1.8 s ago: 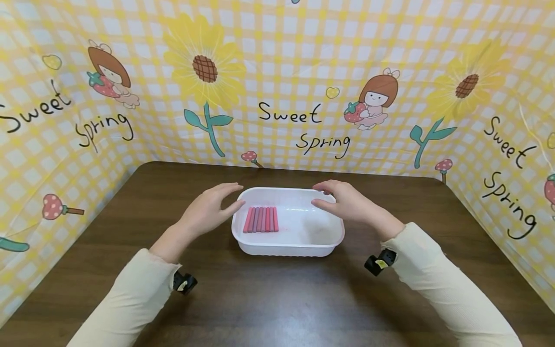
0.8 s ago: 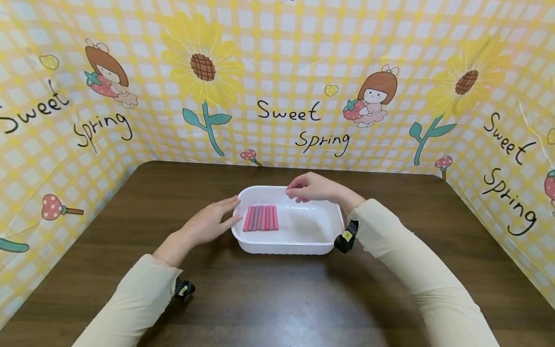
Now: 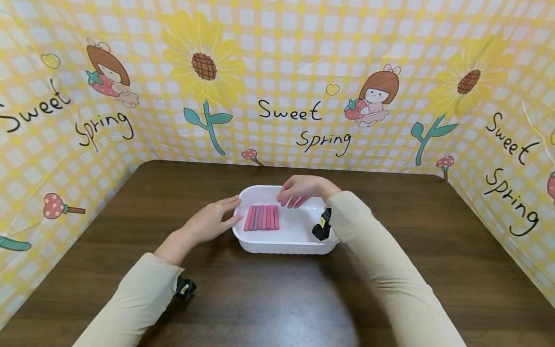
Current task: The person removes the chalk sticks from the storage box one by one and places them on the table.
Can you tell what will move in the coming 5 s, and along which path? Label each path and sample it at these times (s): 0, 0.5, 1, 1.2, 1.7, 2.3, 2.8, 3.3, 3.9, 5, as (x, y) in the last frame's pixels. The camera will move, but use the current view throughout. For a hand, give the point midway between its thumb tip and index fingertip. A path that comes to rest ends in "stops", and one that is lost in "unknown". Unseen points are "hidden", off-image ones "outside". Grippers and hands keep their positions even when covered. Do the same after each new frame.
coral pink chalk stick: (277, 218) (277, 218) (277, 218) (277, 218) (277, 217) (277, 215) (281, 202) (284, 194) (298, 192) (323, 191)
right hand: (269, 199) (270, 208) (270, 213) (269, 213) (268, 216) (270, 215) (272, 203) (275, 194) (288, 192) (313, 191)

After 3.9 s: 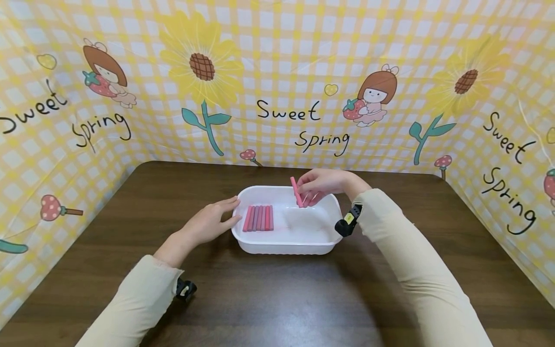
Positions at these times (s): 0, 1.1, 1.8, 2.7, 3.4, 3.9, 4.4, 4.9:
coral pink chalk stick: (297, 192) (322, 191) (341, 194) (353, 210) (351, 218) (350, 221) stops
right hand: (287, 193) (312, 192) (331, 195) (343, 209) (341, 217) (340, 221) (341, 218) (337, 205)

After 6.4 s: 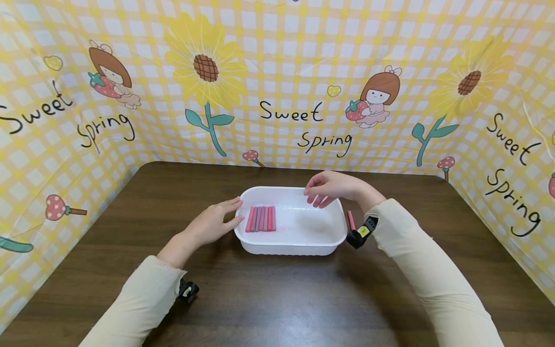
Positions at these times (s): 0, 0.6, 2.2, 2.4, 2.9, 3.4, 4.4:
light mauve chalk stick: (274, 219) (274, 219) (274, 219) (274, 219) (275, 218) (277, 211) (286, 195)
right hand: (295, 194) (281, 197) (266, 217) (265, 217) (266, 219) (268, 212) (275, 194)

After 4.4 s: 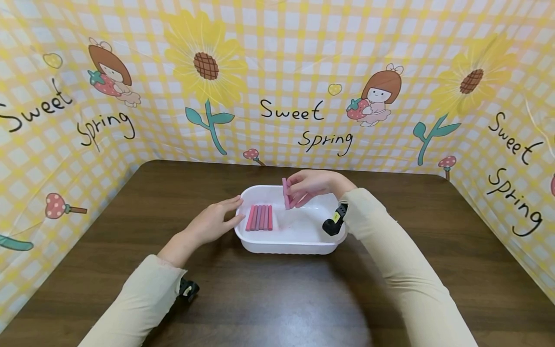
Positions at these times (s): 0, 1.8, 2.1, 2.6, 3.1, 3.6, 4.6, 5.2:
light mauve chalk stick: (286, 194) (315, 196) (321, 197) (332, 199) (343, 201) (353, 207) (361, 218) (358, 220)
right hand: (276, 193) (304, 195) (310, 196) (321, 197) (333, 200) (342, 206) (350, 215) (347, 218)

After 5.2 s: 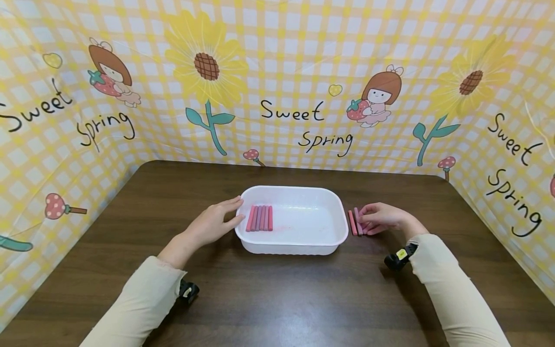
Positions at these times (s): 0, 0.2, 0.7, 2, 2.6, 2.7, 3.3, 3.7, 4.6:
right hand: (347, 219) (347, 219) (349, 218) (323, 199) (307, 198) (303, 198) (288, 198) (282, 198) (271, 206)

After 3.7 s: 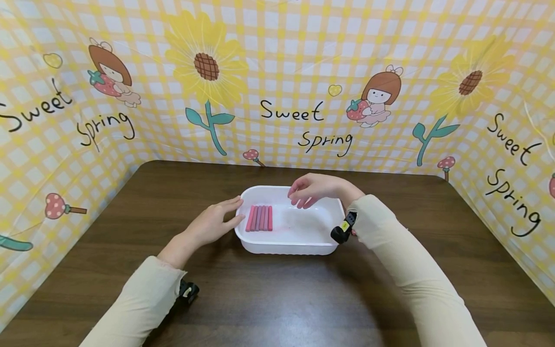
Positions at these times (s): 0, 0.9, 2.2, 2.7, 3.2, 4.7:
bright pink chalk stick: (270, 218) (270, 218) (270, 218) (272, 217) (274, 210) (292, 195)
right hand: (282, 198) (271, 206) (262, 217) (263, 220) (266, 212) (282, 194)

